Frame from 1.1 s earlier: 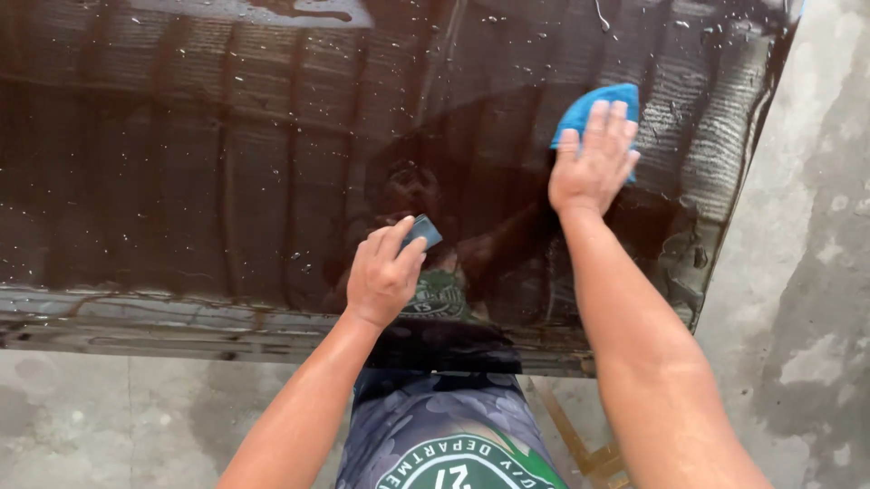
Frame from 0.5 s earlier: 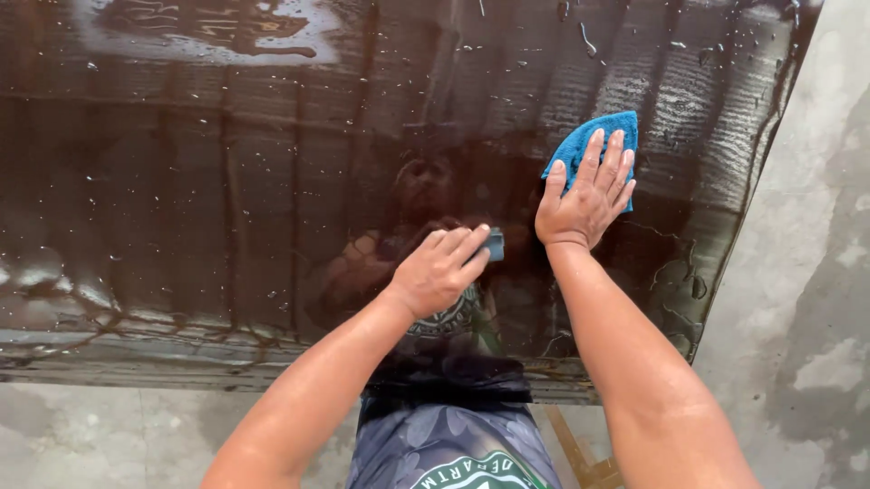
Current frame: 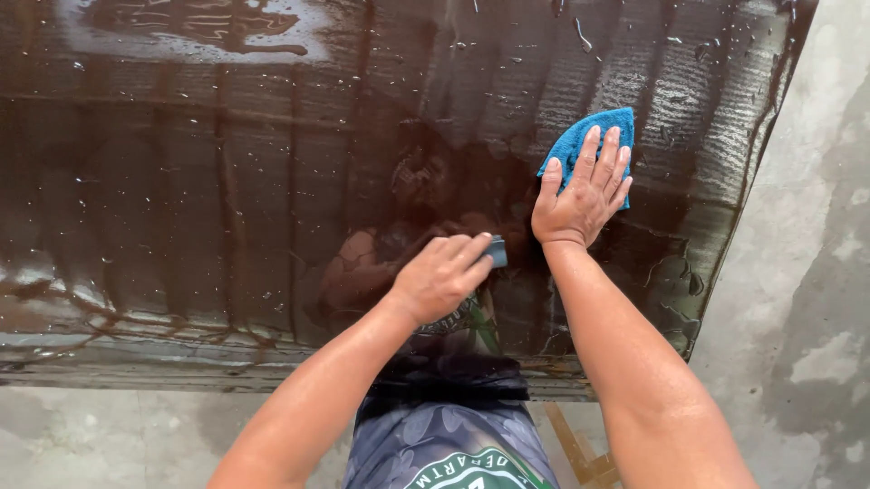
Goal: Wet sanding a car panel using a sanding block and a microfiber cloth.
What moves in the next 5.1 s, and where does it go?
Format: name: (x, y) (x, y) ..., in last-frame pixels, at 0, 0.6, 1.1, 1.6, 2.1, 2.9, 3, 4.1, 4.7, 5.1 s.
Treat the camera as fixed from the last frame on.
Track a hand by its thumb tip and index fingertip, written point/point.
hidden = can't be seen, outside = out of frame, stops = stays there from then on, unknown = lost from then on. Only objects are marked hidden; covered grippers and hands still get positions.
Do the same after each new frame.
small gray-blue sanding block: (489, 253) (293, 263) (298, 278) (403, 269) (387, 197) (374, 127) (443, 168) (501, 245) (432, 125) (423, 197)
blue microfiber cloth: (593, 153) (358, 158) (556, 209) (596, 184) stops
left hand: (472, 262)/(480, 247) (309, 270)/(294, 255) (310, 286)/(294, 271) (406, 293)/(402, 272) (390, 220)/(387, 206) (403, 162)/(401, 153) (441, 195)/(442, 184) (483, 264)/(490, 251) (432, 152)/(430, 145) (418, 225)/(420, 210)
right hand: (553, 161)/(598, 129) (338, 213)/(327, 157) (521, 237)/(545, 192) (554, 184)/(607, 156) (548, 183)/(602, 155) (551, 182)/(607, 154) (550, 182)/(606, 155) (553, 187)/(603, 159) stops

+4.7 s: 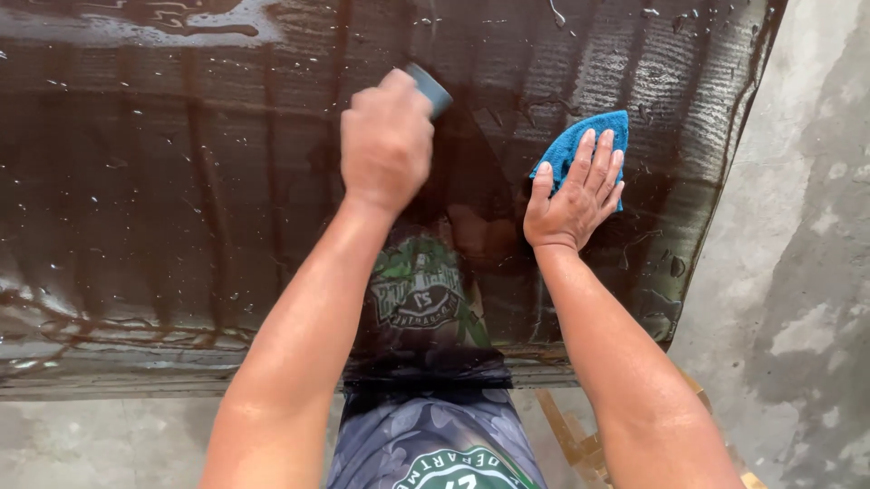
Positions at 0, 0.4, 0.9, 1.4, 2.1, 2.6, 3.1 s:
small gray-blue sanding block: (426, 91) (416, 169) (370, 148) (392, 112) (508, 238) (459, 251) (452, 263)
left hand: (426, 120)/(424, 112) (411, 198)/(414, 183) (378, 175)/(375, 159) (398, 139)/(392, 117) (487, 256)/(498, 244) (442, 253)/(445, 240) (435, 273)/(439, 256)
right hand: (545, 167)/(593, 135) (545, 167)/(594, 136) (544, 167)/(592, 135) (530, 175)/(569, 135) stops

